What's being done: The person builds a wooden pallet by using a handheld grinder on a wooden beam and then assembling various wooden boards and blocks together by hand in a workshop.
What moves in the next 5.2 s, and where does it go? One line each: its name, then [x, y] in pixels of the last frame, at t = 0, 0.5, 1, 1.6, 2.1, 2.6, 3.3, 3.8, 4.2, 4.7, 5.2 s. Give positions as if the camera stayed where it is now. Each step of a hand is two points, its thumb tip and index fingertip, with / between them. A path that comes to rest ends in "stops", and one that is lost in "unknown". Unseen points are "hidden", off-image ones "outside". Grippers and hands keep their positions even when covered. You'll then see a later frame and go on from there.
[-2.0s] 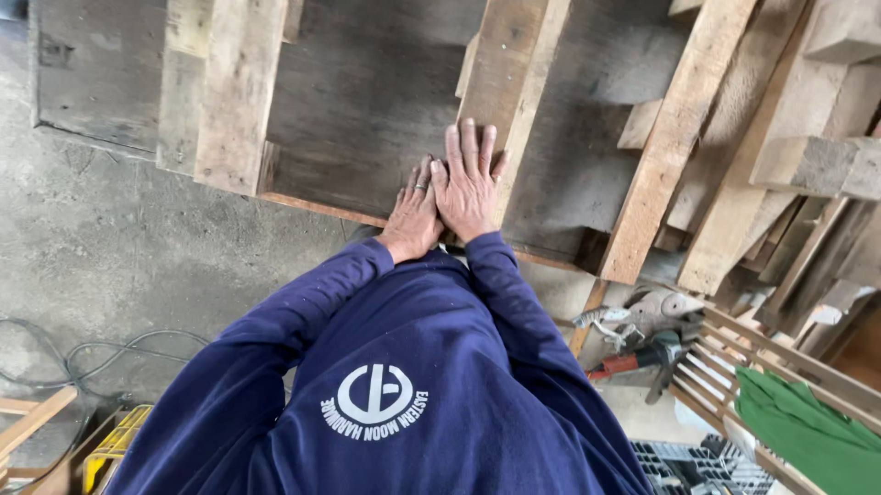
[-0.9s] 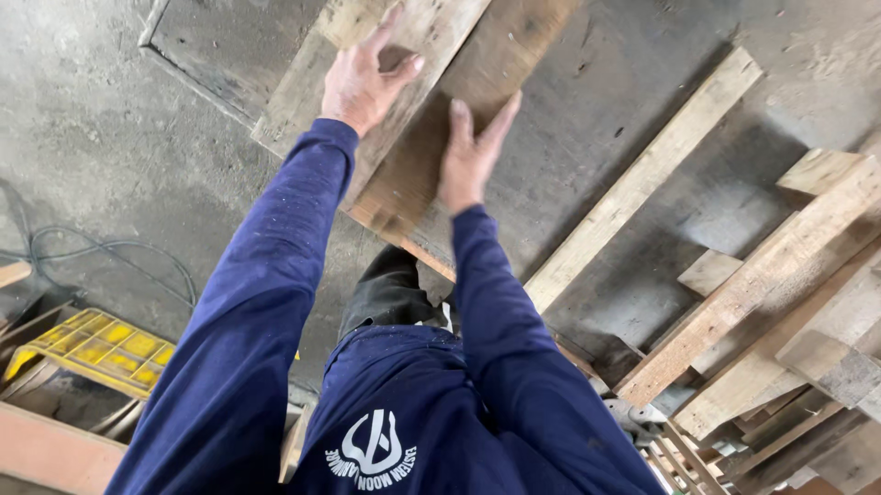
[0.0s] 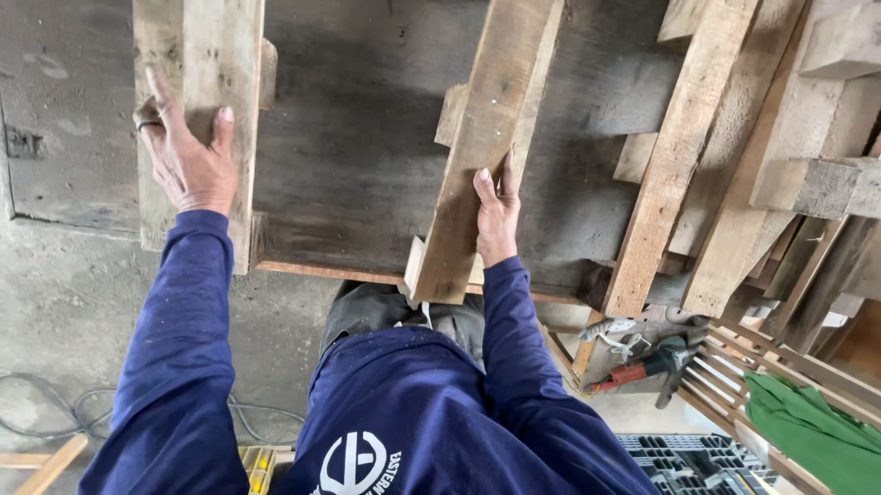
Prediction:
brown board with blocks attached: [489, 117] [479, 144] [462, 202] [475, 148] [432, 159] stops
dark brown board with blocks attached: hidden hidden hidden hidden hidden [823, 222] [823, 222] [845, 219] [859, 218] outside [871, 254]
left hand: [231, 110]/[143, 66] [474, 209]/[456, 176] [473, 196]/[463, 185] [471, 260]/[454, 228] [617, 389]/[631, 368] [724, 430]/[735, 407] [792, 370]/[795, 343] [867, 315]/[877, 291] [875, 259]/[877, 225] [853, 254]/[864, 223] [837, 243]/[859, 220]

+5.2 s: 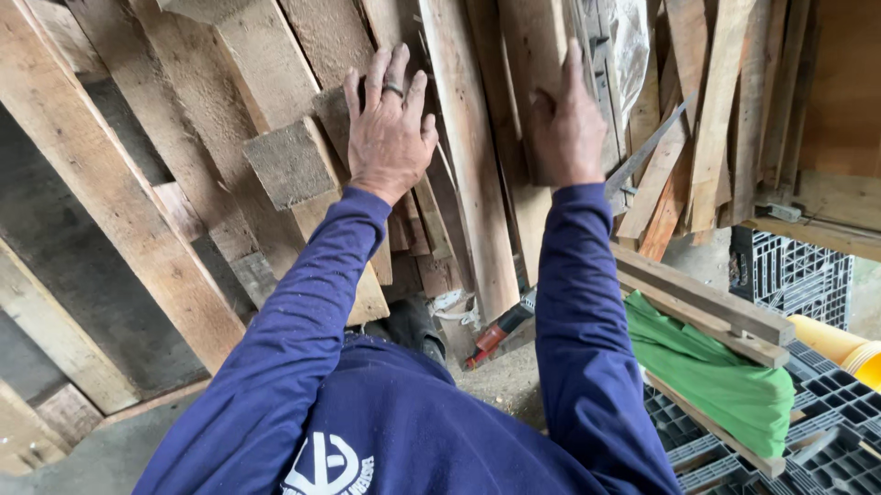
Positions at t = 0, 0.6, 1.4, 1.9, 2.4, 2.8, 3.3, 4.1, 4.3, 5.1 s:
dark brown board with blocks attached: [540, 69] [406, 15] stops
pair of pinkish-grey planks: [454, 138] [452, 81] [489, 118] [350, 145] [121, 273] [192, 302] [177, 263] [182, 272] [183, 255] [85, 261]
weathered tan plank: [509, 151] [509, 151] [509, 151] [509, 151] [509, 151] [509, 151] [509, 151] [528, 177] [488, 161] [356, 70]
left hand: [427, 118]/[419, 69] [469, 191]/[435, 152] [460, 213]/[463, 204] [362, 278]/[367, 243] [196, 311]/[185, 285] [190, 310]/[187, 287] [287, 299]/[290, 287] [267, 297]/[258, 276] [268, 291]/[258, 272] [216, 326]/[226, 314]
right hand: [541, 90]/[585, 40] [490, 180]/[514, 144] [545, 206]/[552, 170] [376, 279]/[398, 201] [257, 358]/[267, 287] [339, 357]/[341, 313] [394, 313]/[393, 288] [551, 250]/[560, 224] [523, 235]/[539, 199] [234, 314]/[227, 257]

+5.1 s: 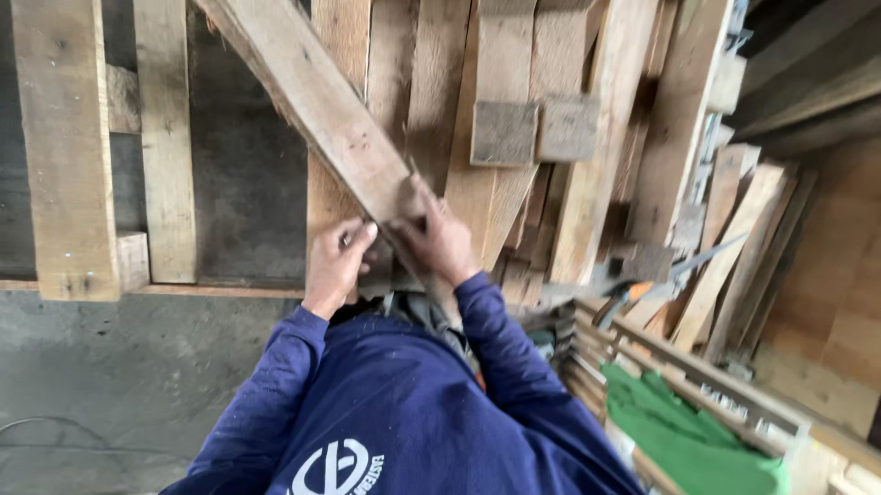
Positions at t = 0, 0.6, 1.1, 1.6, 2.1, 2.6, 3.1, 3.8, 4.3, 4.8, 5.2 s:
pair of pinkish-grey planks: [330, 117] [297, 159] [279, 90] [278, 106] [282, 118] [267, 118] [112, 95] [112, 95] [235, 143] outside outside
smooth yellowish plank: [468, 186] [468, 186] [486, 157] [440, 125] [447, 108] [302, 85] [111, 100] [77, 109] [191, 7] [84, 31] [46, 43]
left hand: [370, 228]/[369, 226] [292, 160]/[302, 153] [332, 164]/[310, 136] [326, 160]/[309, 141] [326, 159]/[321, 140] [292, 169]/[285, 154] [106, 160]/[45, 129] [182, 179]/[125, 109] [223, 81]/[234, 89] outside/[2, 124] [107, 153]/[6, 114]
right hand: [396, 226]/[420, 179] [348, 253]/[378, 224] [451, 270]/[480, 222] [436, 287]/[435, 268] [462, 245]/[477, 229] [415, 269]/[431, 244] [319, 252]/[324, 217] [305, 251]/[328, 192] [319, 187]/[357, 132] [284, 178]/[293, 120] [276, 176]/[286, 124]

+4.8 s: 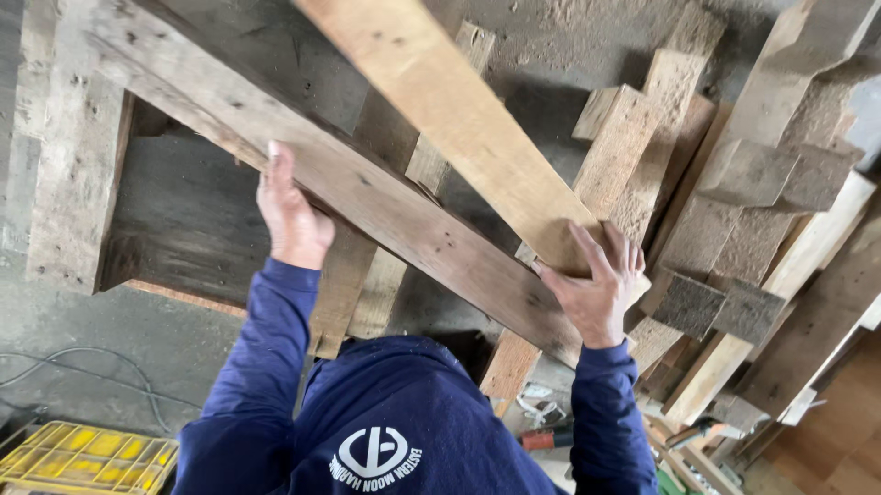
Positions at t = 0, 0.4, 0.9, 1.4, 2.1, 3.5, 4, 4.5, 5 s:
pair of pinkish-grey planks: [337, 186] [366, 181] [466, 302] [545, 314] hidden hidden hidden hidden hidden
smooth yellowish plank: [461, 124] [409, 114] [470, 205] [470, 205] hidden hidden hidden hidden hidden
left hand: [284, 146]/[287, 139] [406, 213]/[350, 167] [508, 348]/[532, 323] [513, 435]/[538, 428] outside [660, 476]/[658, 465] [676, 415]/[662, 401] [673, 384]/[645, 378] [675, 376]/[652, 376]
right hand: [539, 270]/[573, 227] [507, 249]/[534, 207] [495, 356]/[523, 326] [496, 430]/[520, 424] outside [666, 480]/[668, 472] [679, 419]/[678, 412] [677, 389]/[675, 386] [672, 381]/[682, 378]

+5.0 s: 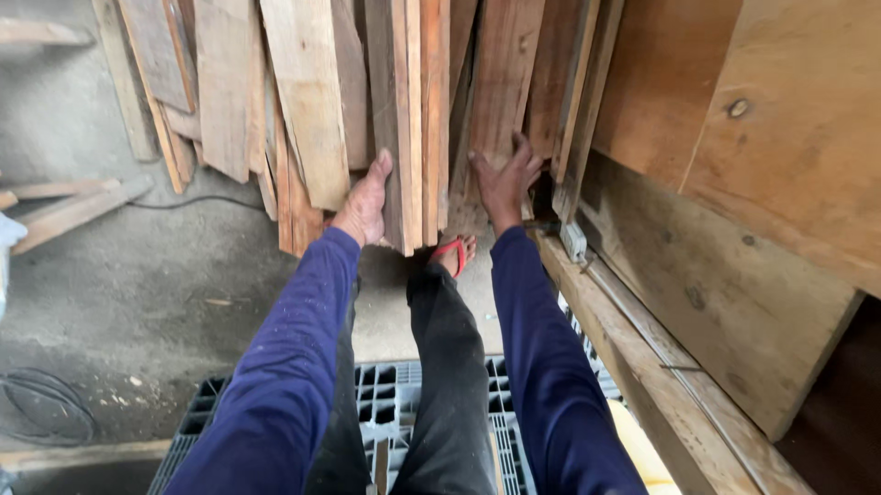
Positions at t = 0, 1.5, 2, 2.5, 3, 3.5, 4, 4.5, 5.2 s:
bundle of wooden planks: [410, 117] [446, 210] [520, 353] [100, 435] outside outside outside outside hidden
left hand: [378, 157]/[402, 167] [398, 434]/[391, 368] outside outside outside outside outside outside unknown
right hand: [469, 156]/[519, 132] [453, 324]/[462, 289] [553, 391]/[523, 328] outside outside outside outside outside unknown

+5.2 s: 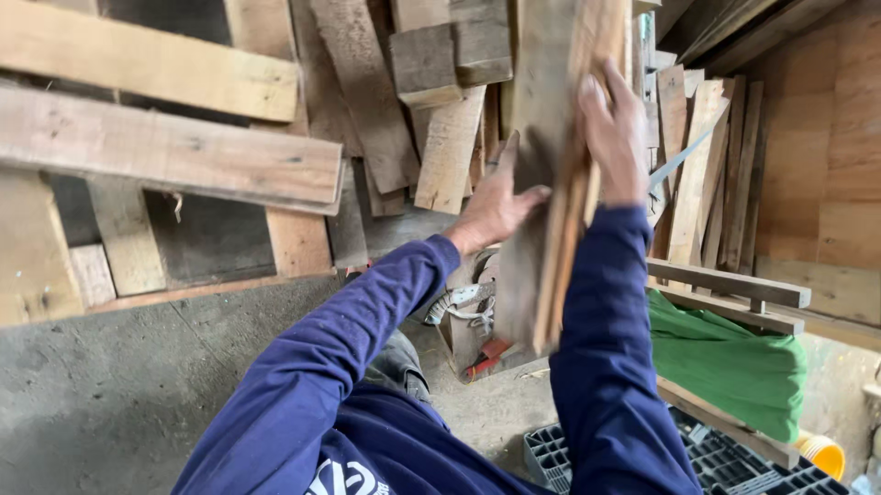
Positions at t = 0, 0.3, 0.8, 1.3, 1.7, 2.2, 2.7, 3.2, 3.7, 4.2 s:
bundle of wooden planks: [562, 151] [545, 74] [563, 66] [508, 115] stops
pale knotty plank: hidden [572, 56] [594, 41] [601, 42] [534, 53] [22, 310] [57, 363] [10, 370] [32, 350] [82, 316]
left hand: [546, 195]/[511, 140] [510, 171]/[492, 133] [474, 200]/[465, 169] [484, 182]/[478, 156] [448, 132]/[438, 99] [66, 319]/[57, 305] outside outside outside outside
right hand: [574, 96]/[600, 64] [522, 80]/[551, 52] [547, 104]/[582, 83] [608, 111]/[609, 120] [564, 124]/[561, 118] [250, 313]/[204, 296] [233, 361]/[208, 337] [262, 295]/[291, 265] [306, 293]/[318, 268] [330, 280]/[343, 262]

